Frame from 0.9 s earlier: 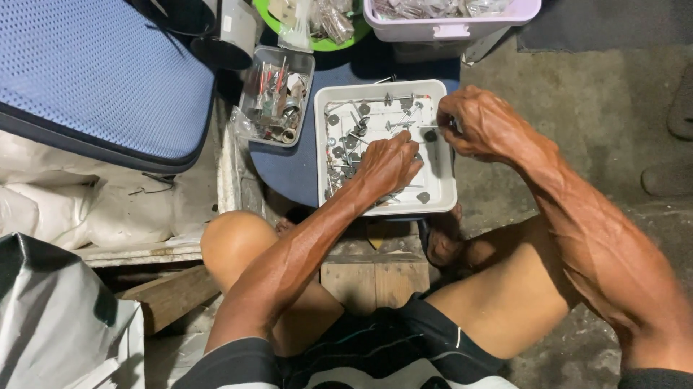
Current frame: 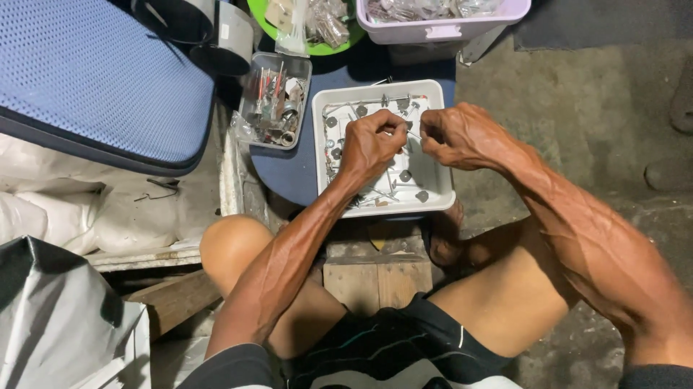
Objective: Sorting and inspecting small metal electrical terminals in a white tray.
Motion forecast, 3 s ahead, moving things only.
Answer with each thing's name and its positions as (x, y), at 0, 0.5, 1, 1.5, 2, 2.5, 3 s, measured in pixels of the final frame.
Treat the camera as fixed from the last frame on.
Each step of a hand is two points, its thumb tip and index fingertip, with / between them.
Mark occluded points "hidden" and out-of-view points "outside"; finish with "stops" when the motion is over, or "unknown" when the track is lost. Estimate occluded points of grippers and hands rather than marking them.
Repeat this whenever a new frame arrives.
thin metal pin: (416, 134) (417, 124) (410, 122) (407, 116) stops
left hand: (403, 129)/(406, 130) (400, 125)/(404, 123) (394, 119)/(398, 118) (396, 115)/(399, 112) (392, 117)/(398, 115) (402, 181)/(406, 173) (399, 154)/(403, 152)
right hand: (428, 141)/(433, 144) (427, 121)/(434, 129) (420, 122)/(425, 130) (412, 128)/(409, 108) (403, 132)/(406, 118) (414, 140)/(409, 121) (418, 117)/(412, 106)

